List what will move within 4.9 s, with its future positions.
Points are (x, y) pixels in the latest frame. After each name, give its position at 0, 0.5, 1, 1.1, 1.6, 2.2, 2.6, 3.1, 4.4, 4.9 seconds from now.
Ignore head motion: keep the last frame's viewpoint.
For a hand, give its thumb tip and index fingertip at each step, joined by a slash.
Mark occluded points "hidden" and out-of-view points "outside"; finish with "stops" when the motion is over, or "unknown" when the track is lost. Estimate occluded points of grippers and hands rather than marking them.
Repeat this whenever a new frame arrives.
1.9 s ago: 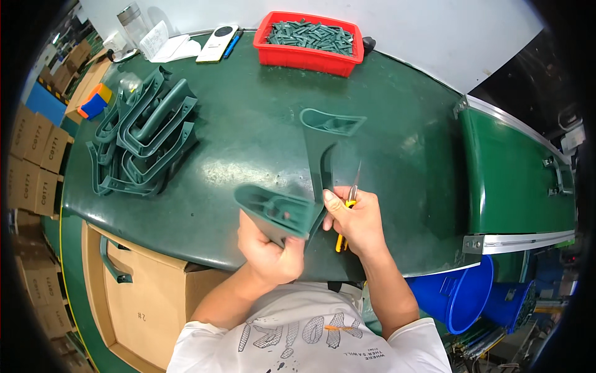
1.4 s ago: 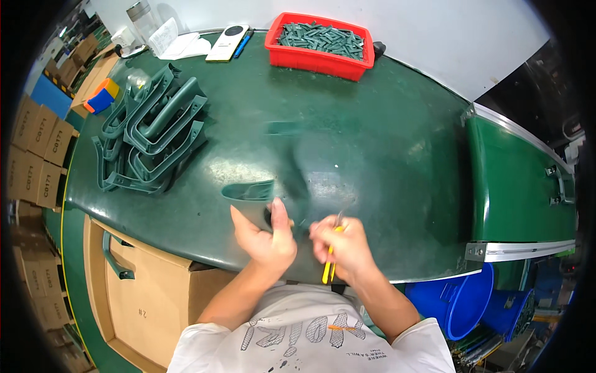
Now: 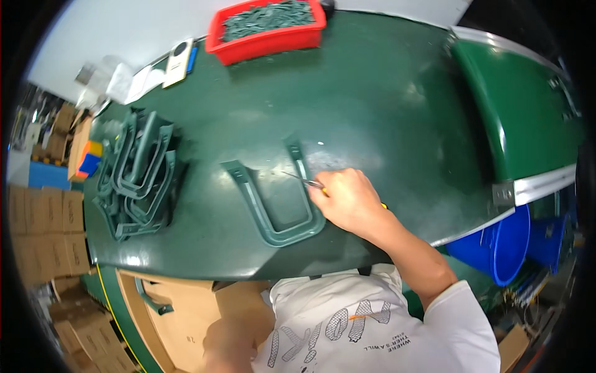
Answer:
green U-shaped plastic handle: (296, 234) (288, 306) (195, 231) (196, 230) (199, 221) (156, 236) (158, 234) (162, 234) (163, 218) (173, 217)
yellow utility knife: (326, 190) (328, 245) (347, 219) (346, 219) (347, 217) (345, 232) (345, 236) (340, 228) (343, 266) (347, 184)
right hand: (310, 186)/(325, 191) (291, 245)/(295, 251) (319, 226)/(329, 217) (316, 229)/(326, 218) (316, 225)/(327, 215) (320, 239)/(323, 234) (319, 246)/(322, 240) (310, 238)/(315, 231) (309, 278)/(314, 272) (323, 182)/(326, 174)

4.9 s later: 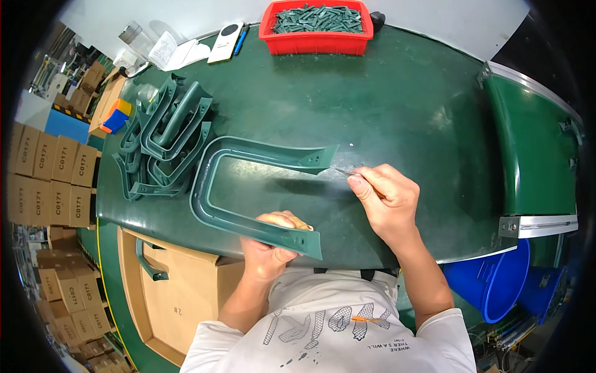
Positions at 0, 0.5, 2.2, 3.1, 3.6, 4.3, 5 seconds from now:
green U-shaped plastic handle: (203, 179) (210, 190) (209, 192) (209, 194) (204, 184) stops
yellow utility knife: (372, 185) (377, 178) hidden (371, 213) (372, 227) (362, 217) (360, 215)
left hand: (298, 257)/(292, 223) (301, 272)/(296, 239) (292, 279)/(290, 245) (290, 279)/(289, 247) (284, 241)/(280, 215) (287, 228)/(281, 208) (289, 228)/(284, 208)

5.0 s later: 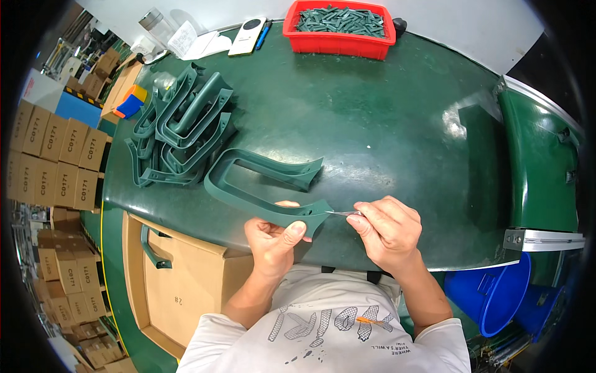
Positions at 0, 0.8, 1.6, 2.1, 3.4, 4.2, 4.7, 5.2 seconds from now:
green U-shaped plastic handle: (218, 172) (178, 258) (138, 247) (169, 265) stops
green U-shaped plastic handle: (169, 138) (169, 138) (169, 138) (180, 134) (334, 194) (321, 205) (329, 240) (244, 169)
yellow utility knife: (372, 216) (408, 149) (405, 150) (398, 162) (373, 176) (428, 75) (360, 220) (369, 214)
left hand: (302, 225)/(298, 205) (154, 283)/(149, 273) (169, 250)/(165, 247) (187, 106)/(174, 105) (317, 192)/(300, 190) (292, 175)/(280, 166) (309, 185)/(300, 156) (312, 215)/(303, 192)
right hand: (350, 215)/(360, 205) (397, 142)/(403, 141) (396, 149)/(402, 145) (385, 157)/(386, 149) (350, 153)/(349, 154) (392, 48)/(395, 45) (330, 201)/(321, 200) (342, 216)/(351, 202)

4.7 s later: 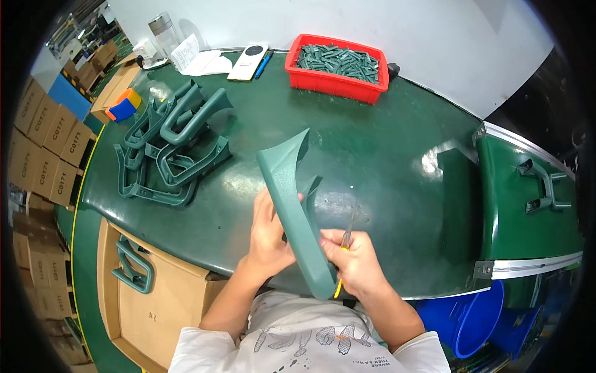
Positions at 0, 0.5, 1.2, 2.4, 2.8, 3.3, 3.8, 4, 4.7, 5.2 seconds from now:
green U-shaped plastic handle: (315, 270) (239, 197) (243, 190) (210, 213) (202, 197) (204, 197) (212, 202) (217, 206) (212, 209) (221, 196)
yellow utility knife: (344, 254) (352, 249) (353, 247) (341, 246) (345, 266) (349, 275) (365, 224) (367, 223) (371, 251) (359, 260)
left hand: (299, 219)/(295, 192) (299, 246)/(294, 225) (304, 259)/(296, 232) (311, 283)/(301, 259) (297, 267)/(289, 242) (292, 265)/(283, 241) (300, 282)/(292, 255) (301, 290)/(296, 263) (284, 297)/(286, 272) (289, 275)/(287, 251)
right hand: (318, 236)/(308, 233) (327, 249)/(336, 236) (330, 245)/(338, 242) (320, 244)/(324, 240) (324, 260)/(326, 272) (324, 279)/(323, 274) (348, 218)/(350, 214) (351, 216)/(354, 212) (365, 222)/(357, 245) (342, 250)/(344, 265)

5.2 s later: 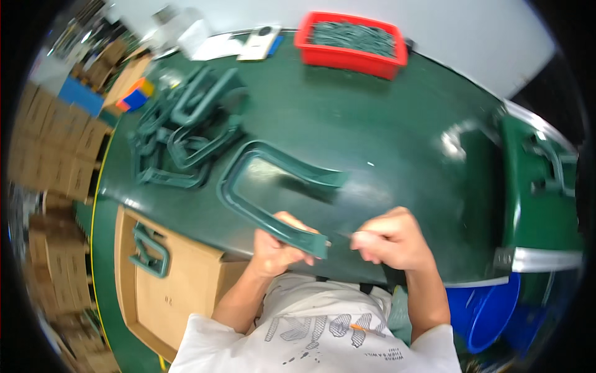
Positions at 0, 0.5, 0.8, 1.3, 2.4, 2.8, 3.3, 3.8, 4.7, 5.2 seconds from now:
green U-shaped plastic handle: (235, 173) (105, 238) (135, 273) stops
green U-shaped plastic handle: (182, 116) (182, 116) (182, 116) (182, 116) (320, 217) (336, 226) (339, 209) (301, 206) (315, 232) (241, 171)
yellow utility knife: (377, 242) (416, 203) (415, 202) (387, 203) (364, 208) (370, 204) (378, 200) (433, 277) (352, 245) (366, 230)
left hand: (304, 256)/(303, 231) (151, 263)/(150, 268) (155, 279)/(159, 287) (182, 137)/(175, 130) (283, 185)/(284, 190) (319, 206)/(311, 211) (336, 237)/(329, 243) (264, 179)/(265, 188) (306, 193)/(306, 176) (308, 225)/(305, 205)
right hand: (359, 231)/(361, 247) (410, 171)/(403, 175) (409, 171)/(402, 175) (374, 203)/(371, 192) (338, 205)/(343, 179) (351, 189)/(351, 180) (353, 187)/(351, 198) (413, 250)/(406, 237) (327, 242)/(318, 234) (347, 231)/(358, 220)

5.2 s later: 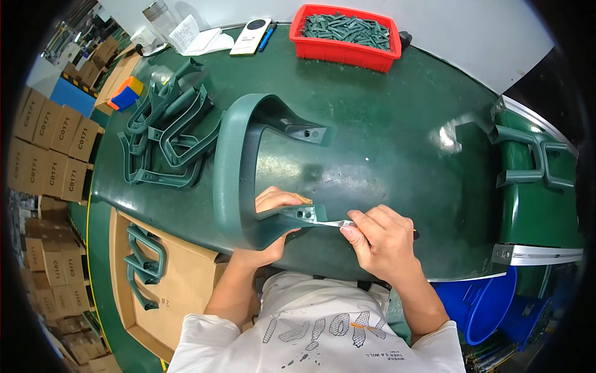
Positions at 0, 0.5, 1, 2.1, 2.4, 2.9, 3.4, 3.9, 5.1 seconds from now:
green U-shaped plastic handle: (232, 170) (187, 160) (187, 169) (201, 164) (199, 162) (207, 172) (212, 198) (210, 181) (148, 211)
yellow utility knife: (363, 227) (369, 229) (361, 243) (358, 255) (365, 257) (385, 199) (404, 186) (385, 224) (407, 213)
left hand: (303, 223)/(299, 203) (297, 234)/(291, 206) (294, 240)/(287, 208) (302, 243)/(296, 215) (299, 237)/(292, 210) (309, 260)/(305, 234) (321, 288)/(314, 266) (306, 278)/(297, 253) (201, 245)/(193, 238)
right hand: (344, 228)/(354, 216) (351, 229)/(354, 226) (338, 245)/(344, 238) (339, 251)/(345, 261) (339, 258)/(338, 253) (366, 193)/(370, 187) (390, 170)/(387, 173) (385, 197)/(375, 225) (398, 173)/(394, 192)

